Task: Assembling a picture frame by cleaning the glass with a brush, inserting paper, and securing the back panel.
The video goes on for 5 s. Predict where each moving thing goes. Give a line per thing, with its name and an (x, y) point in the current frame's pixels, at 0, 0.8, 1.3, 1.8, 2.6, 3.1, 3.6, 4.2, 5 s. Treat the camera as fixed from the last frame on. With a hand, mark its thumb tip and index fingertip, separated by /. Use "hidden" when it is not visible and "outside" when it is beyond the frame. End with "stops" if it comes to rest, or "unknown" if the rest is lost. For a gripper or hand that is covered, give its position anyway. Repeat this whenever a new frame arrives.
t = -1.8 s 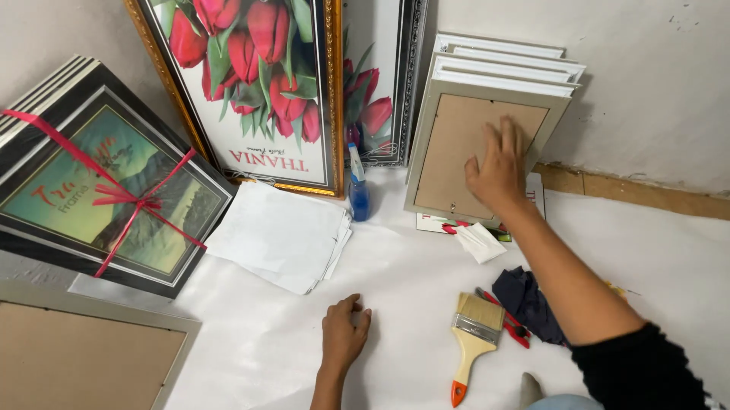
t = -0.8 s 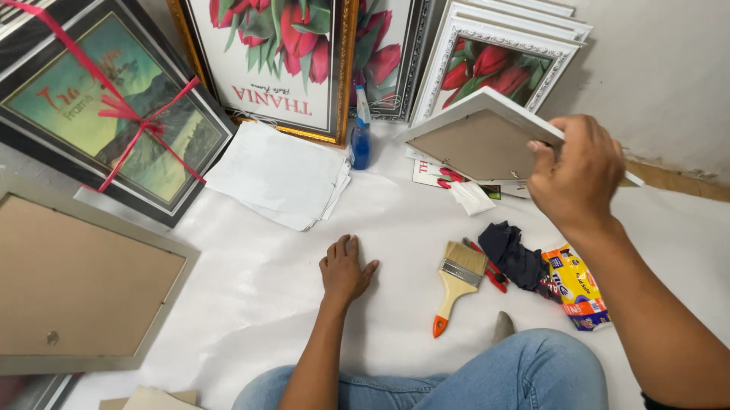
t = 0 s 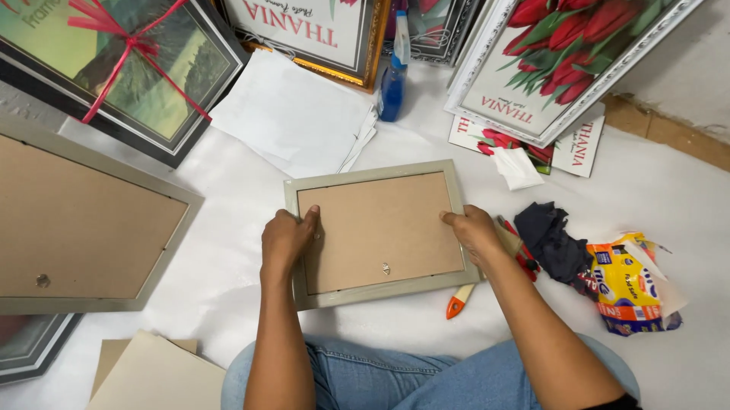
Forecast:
grey-beige picture frame: (380, 233) (369, 238) (397, 244) stops
brown backing board: (380, 232) (369, 238) (397, 243) (394, 246) stops
red utility knife: (519, 251) (519, 251) (519, 251) (530, 230) (559, 177) (478, 224) (493, 261) (510, 315) (376, 269)
left hand: (319, 209)/(294, 224) (316, 217)/(289, 231) (341, 223)/(313, 227) (335, 221)/(311, 233) (325, 205)/(307, 215) (325, 208)/(305, 212) (330, 211)/(308, 215) (315, 209)/(294, 210) (309, 205)/(292, 199)
right hand: (443, 216)/(450, 216) (440, 230)/(451, 226) (464, 236)/(479, 228) (511, 218)/(519, 213) (567, 155)/(581, 126) (468, 218)/(458, 193) (469, 216)/(464, 199) (484, 289)/(475, 253) (361, 259)/(352, 234)

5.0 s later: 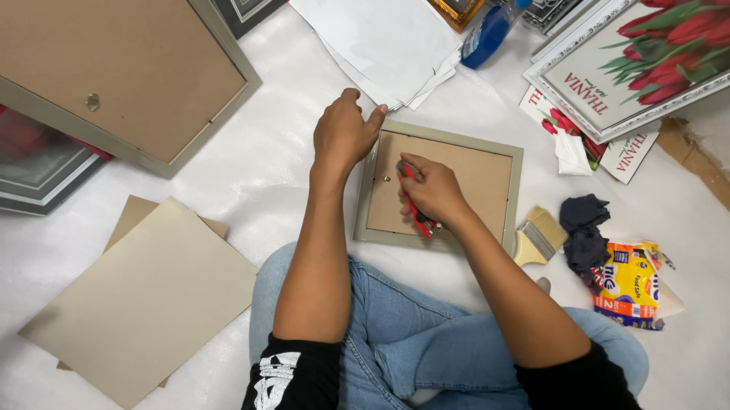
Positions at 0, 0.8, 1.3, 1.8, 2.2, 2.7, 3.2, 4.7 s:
red utility knife: (414, 200) (387, 194) (388, 267) hidden hidden hidden (552, 199) (545, 198)
paintbrush with orange-tipped handle: (534, 243) (534, 243) (534, 243) (534, 243) (534, 243) (534, 243) (534, 243) (576, 194)
left hand: (380, 109)/(353, 98) (390, 114)/(366, 98) (392, 118)/(368, 104) (416, 177)/(407, 129) (410, 163)/(398, 126) (407, 166)/(398, 128) (409, 154)/(396, 123) (412, 136)/(391, 111)
right hand: (408, 185)/(401, 159) (374, 176)/(380, 174) (370, 239)/(373, 213) (407, 240)/(382, 229) (471, 251)/(442, 238) (519, 259)/(490, 246) (547, 208)/(546, 188) (617, 215)/(592, 194)

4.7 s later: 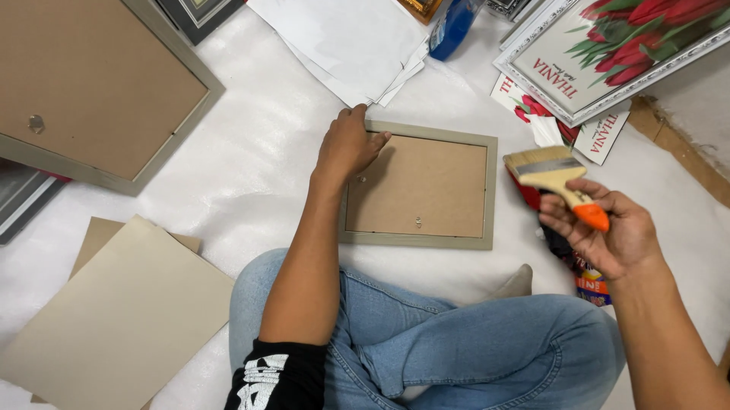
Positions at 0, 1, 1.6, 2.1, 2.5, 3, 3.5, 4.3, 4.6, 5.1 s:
paintbrush with orange-tipped handle: (553, 182) (544, 228) (461, 210) (431, 179) (475, 149) (502, 153) (433, 146) (487, 197) (562, 194) (524, 233)
left hand: (387, 134)/(363, 109) (380, 136)/(361, 115) (377, 135)/(360, 116) (369, 132)/(360, 114) (367, 133)/(362, 118) (365, 137)/(364, 121) (358, 128)/(364, 120) (367, 137)/(364, 119) (371, 133)/(356, 106) (349, 151)/(331, 142)
right hand: (597, 199)/(571, 180) (542, 231)/(539, 222) (466, 217)/(460, 205) (435, 191)/(427, 175) (469, 162)/(467, 145) (507, 142)/(508, 149) (439, 151)/(431, 137) (479, 199)/(471, 192) (537, 190)/(536, 192) (506, 225)/(518, 219)

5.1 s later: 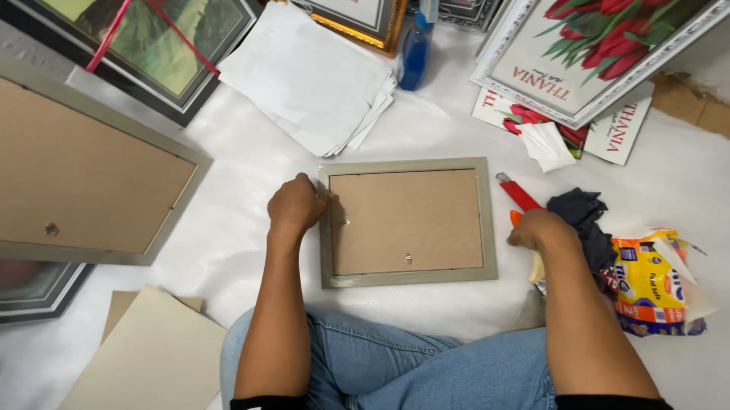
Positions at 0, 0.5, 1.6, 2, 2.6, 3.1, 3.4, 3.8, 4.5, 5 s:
brown backing board: (406, 222) (406, 222) (406, 222) (404, 222) (402, 221) (400, 221) (405, 209) (380, 163) (231, 225) (231, 227)
paintbrush with orange-tipped handle: (530, 248) (534, 264) stops
left hand: (326, 200)/(310, 196) (327, 220)/(314, 217) (333, 225)/(325, 217) (330, 225)/(328, 216) (340, 216)/(336, 214) (332, 176)/(342, 186) (312, 165)/(328, 177) (285, 164)/(296, 164) (161, 259)/(151, 270) (180, 263)/(156, 285)
right hand: (514, 241)/(531, 231) (492, 208)/(487, 206) (478, 212)/(484, 211) (477, 212)/(489, 213) (483, 210)/(491, 215) (480, 210)/(490, 218) (467, 184)/(475, 209) (467, 173)/(458, 159) (476, 174)/(477, 164) (480, 206)/(482, 188)

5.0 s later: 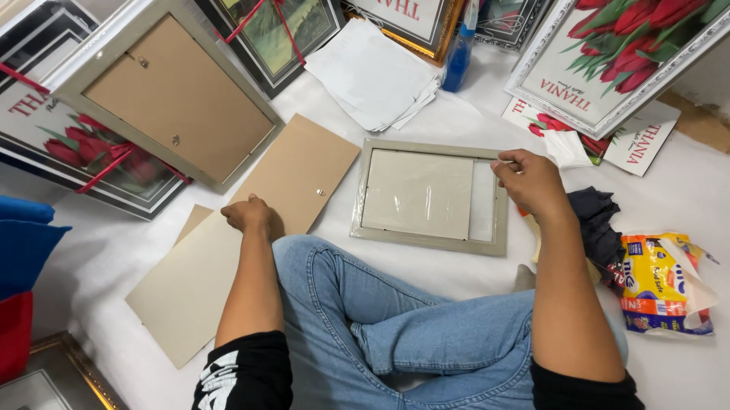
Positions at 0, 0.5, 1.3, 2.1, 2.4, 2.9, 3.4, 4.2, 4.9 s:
grey-beige picture frame: (431, 196) (431, 196) (431, 196) (431, 196) (431, 196) (431, 196) (431, 196) (435, 186) (436, 174)
cream paper insert: (417, 195) (417, 195) (417, 195) (417, 195) (417, 195) (417, 195) (417, 195) (423, 188) (425, 179)
clear plastic film: (423, 199) (423, 199) (423, 199) (427, 198) (430, 196) (423, 197) (406, 255) (417, 251) (417, 251)
left hand: (252, 196)/(231, 210) (286, 186)/(245, 171) (404, 225)/(397, 186) (402, 190)/(405, 168) (403, 192)/(407, 190) (379, 157)/(362, 140) (373, 163)/(347, 159) (377, 165)/(361, 165) (396, 160)/(382, 165)
right hand: (498, 169)/(502, 160) (483, 182)/(488, 170) (457, 219)/(471, 202) (457, 196)/(465, 168) (459, 195)/(459, 189) (453, 198)/(449, 199) (423, 254)/(436, 251) (486, 186)/(515, 177) (458, 182)/(481, 178)

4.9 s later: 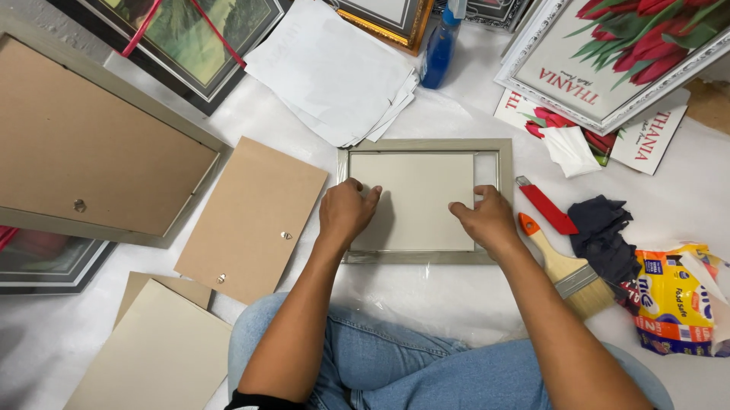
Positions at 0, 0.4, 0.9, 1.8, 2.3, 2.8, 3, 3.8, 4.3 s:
paintbrush with orange-tipped handle: (567, 272) (567, 272) (567, 272) (567, 272) (567, 272) (567, 272) (567, 272) (567, 272) (551, 260)
cream paper insert: (412, 202) (411, 202) (411, 203) (427, 176) (239, 243) (139, 366) (148, 372) stops
left hand: (375, 191)/(358, 193) (371, 191)/(357, 192) (372, 194)/(357, 190) (353, 183)/(359, 163) (167, 283)/(156, 252) outside (132, 389)/outside (367, 185)/(353, 159) (362, 184)/(343, 161)
right hand: (453, 208)/(478, 194) (457, 206)/(481, 193) (456, 203)/(480, 193) (482, 175)/(479, 167) (414, 214)/(408, 206) (389, 261)/(383, 248) (395, 250)/(392, 239) (523, 199)/(535, 193) (538, 233)/(553, 214)

